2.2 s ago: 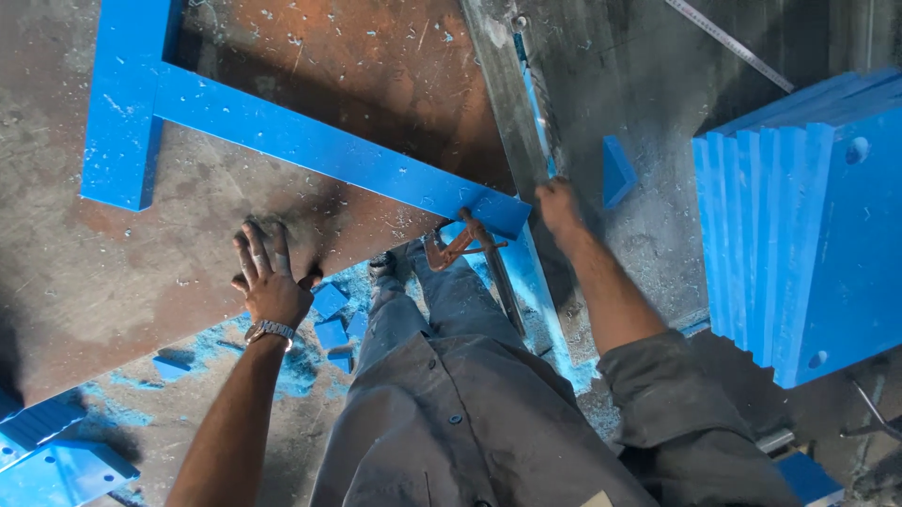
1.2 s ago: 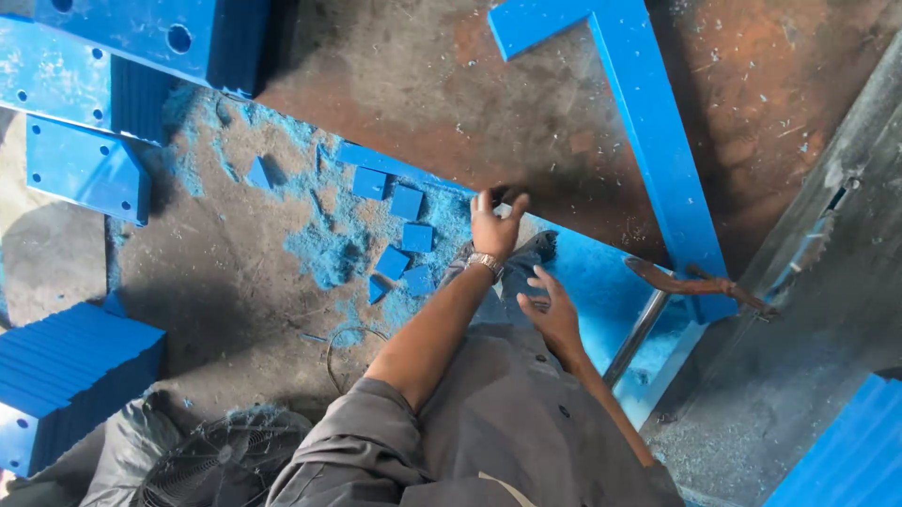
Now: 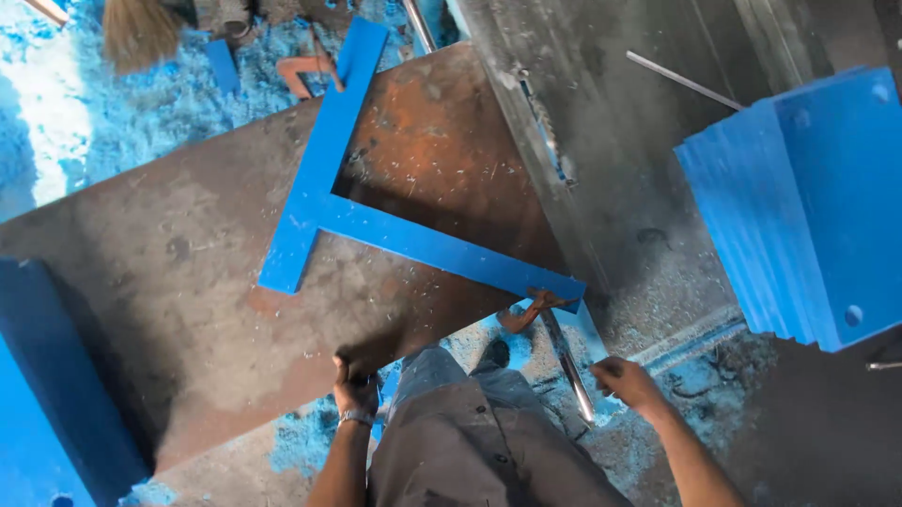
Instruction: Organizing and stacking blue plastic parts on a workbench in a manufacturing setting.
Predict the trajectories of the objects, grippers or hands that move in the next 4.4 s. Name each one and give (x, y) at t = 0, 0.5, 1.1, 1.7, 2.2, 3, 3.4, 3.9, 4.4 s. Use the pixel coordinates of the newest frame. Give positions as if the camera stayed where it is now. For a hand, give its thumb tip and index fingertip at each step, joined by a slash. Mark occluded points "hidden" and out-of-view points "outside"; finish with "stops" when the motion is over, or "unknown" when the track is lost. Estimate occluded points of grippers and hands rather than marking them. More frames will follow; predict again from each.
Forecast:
blue plastic plate with four holes: (843, 204) (843, 204) (843, 110) (796, 231) (564, 179) (458, 143) (450, 151) stops
left hand: (335, 360)/(351, 350) (366, 359)/(372, 370) (509, 217)/(502, 221) (647, 170)/(634, 162) (434, 186)/(424, 185) (385, 199)/(374, 178) (389, 200)/(371, 174) (381, 204)/(370, 180) (354, 184)/(306, 155)
right hand: (594, 372)/(594, 373) (822, 281)/(826, 293) (778, 249)/(782, 247) (734, 437)/(753, 418) (644, 285)/(650, 268) (554, 233)/(562, 221) (546, 245)/(568, 242) (539, 248)/(563, 248) (537, 252)/(552, 265)

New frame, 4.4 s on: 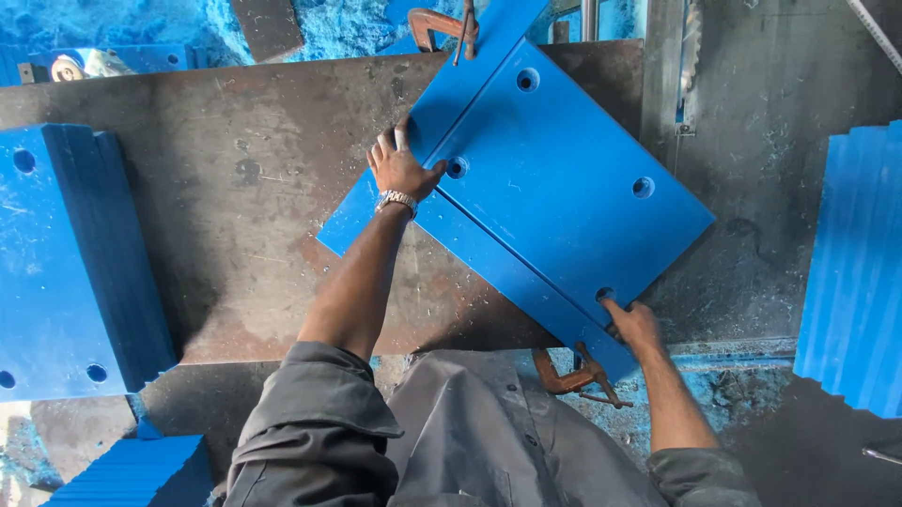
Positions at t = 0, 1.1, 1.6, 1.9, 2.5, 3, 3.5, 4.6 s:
blue plastic plate with four holes: (567, 183) (544, 177) (528, 182) (527, 185) (532, 117) stops
red electrical plug on black cable: hidden hidden hidden hidden hidden (451, 385) (451, 385) (445, 434)
rusty sliding saw table with clamped blue T-shaped guide: (317, 211) (317, 199) (309, 201) (305, 200) (294, 168) stops
left hand: (443, 164)/(404, 114) (447, 163)/(408, 96) (442, 170)/(404, 104) (445, 170)/(406, 104) (546, 441)/(581, 420) outside outside outside
right hand: (603, 301)/(612, 317) (596, 293)/(610, 303) (592, 299)/(604, 309) (598, 298)/(609, 310) (668, 458)/(667, 456) (471, 441)/(481, 444) outside (485, 473)/(486, 477)

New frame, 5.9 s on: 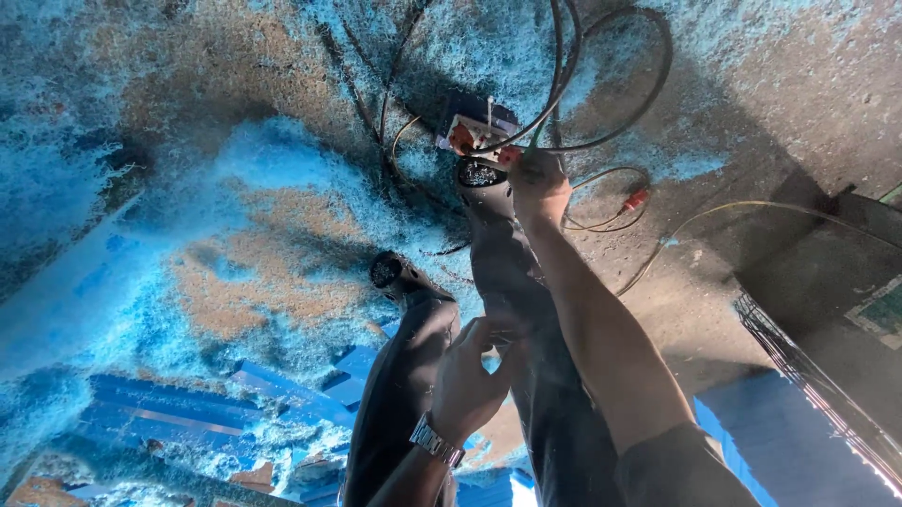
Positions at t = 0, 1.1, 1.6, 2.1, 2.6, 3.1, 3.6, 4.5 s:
red electrical plug on black cable: (509, 155) (496, 159) (462, 141) (462, 141) hidden hidden hidden hidden
left hand: (522, 346)/(516, 326) (525, 335)/(516, 322) outside outside outside outside outside outside
right hand: (515, 162)/(525, 158) (497, 152)/(510, 156) (561, 351)/(571, 334) outside outside outside outside outside

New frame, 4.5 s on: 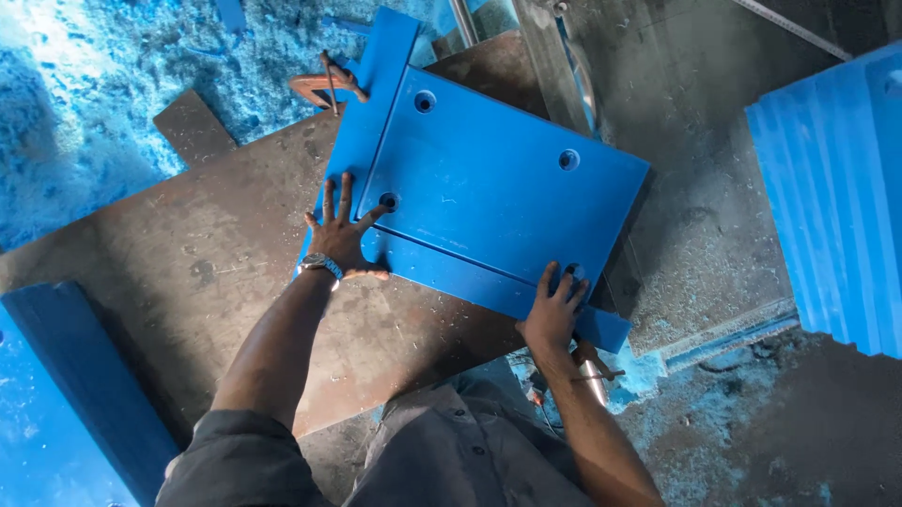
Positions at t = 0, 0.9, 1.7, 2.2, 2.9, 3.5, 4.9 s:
blue plastic plate with four holes: (496, 186) (491, 181) (493, 176) (494, 175) (494, 169) (490, 180) (488, 167)
right hand: (517, 324)/(556, 262) (516, 318)/(554, 259) (516, 315)/(555, 258) (515, 315)/(555, 257) (510, 309)/(554, 252) (514, 314)/(553, 260) (521, 285)/(545, 255)

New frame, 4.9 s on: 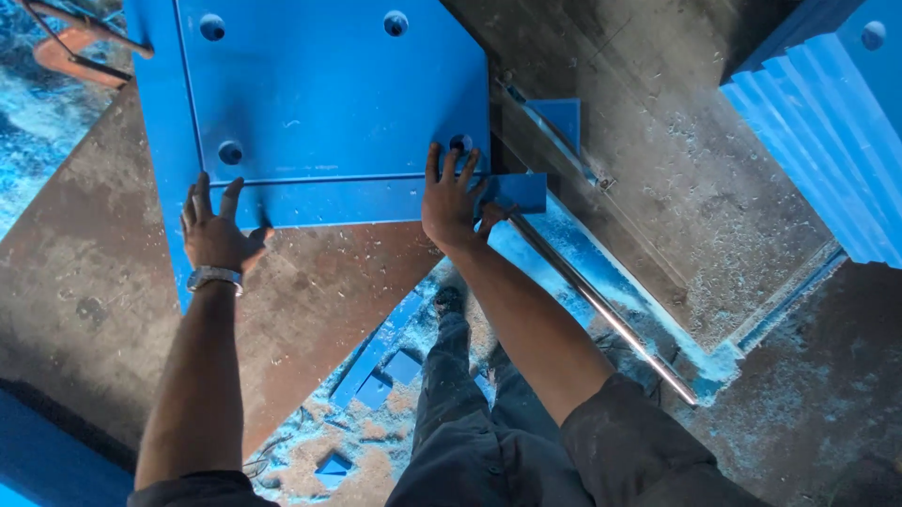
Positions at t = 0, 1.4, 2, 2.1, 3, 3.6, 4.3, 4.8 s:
blue plastic plate with four holes: (338, 85) hidden hidden hidden hidden (362, 146) (362, 146) (356, 106)
red electrical plug on black cable: hidden (654, 410) (638, 404) (635, 403) (636, 424) hidden hidden hidden
rusty sliding saw table with clamped blue T-shaped guide: (190, 289) hidden hidden hidden hidden (213, 315) stops
left hand: (281, 244)/(244, 180) (652, 460)/(643, 447) (637, 434)/(631, 425) (636, 434)/(630, 425) (640, 460)/(632, 443) (559, 429)/(538, 429) (440, 397)/(437, 388) (339, 325)/(338, 316)
right hand: (429, 193)/(437, 149) (625, 447)/(621, 451) (618, 403)/(615, 410) (618, 397)/(615, 405) (613, 454)/(613, 459) (627, 460)/(629, 446) (575, 472)/(565, 446) (416, 21)/outside

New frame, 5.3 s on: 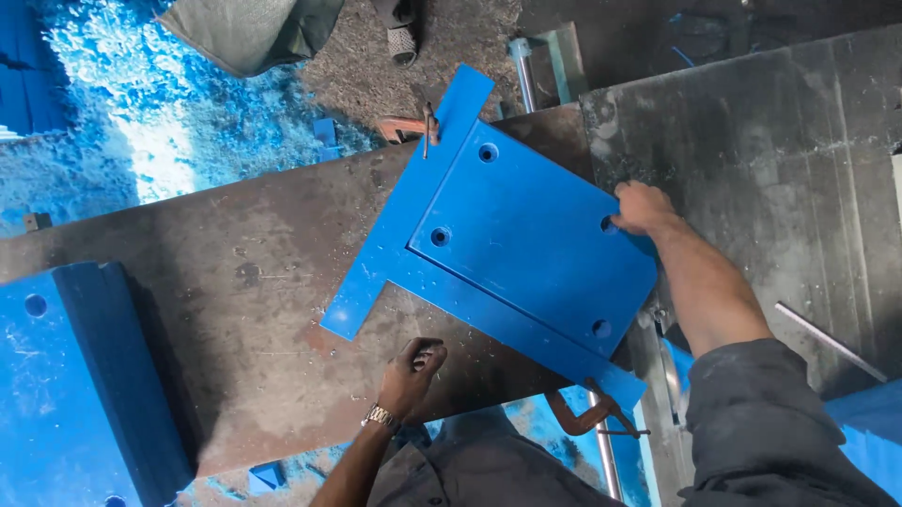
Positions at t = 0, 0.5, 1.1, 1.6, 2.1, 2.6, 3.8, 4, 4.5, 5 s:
blue plastic plate with four holes: (533, 237) (580, 220) (409, 265) (180, 421) (90, 405) (76, 415) hidden hidden hidden hidden
left hand: (442, 352)/(436, 346) (475, 234)/(433, 197) (116, 392)/(152, 344) outside outside outside outside outside/(543, 502) (543, 506)/(534, 487) outside/(530, 490)
right hand: (613, 220)/(620, 195) (671, 223)/(685, 172) (533, 204)/(546, 148) (58, 342)/(87, 304) outside (36, 400)/(16, 366) outside (785, 471)/(788, 475) (742, 408)/(749, 412) (664, 357)/(707, 348)

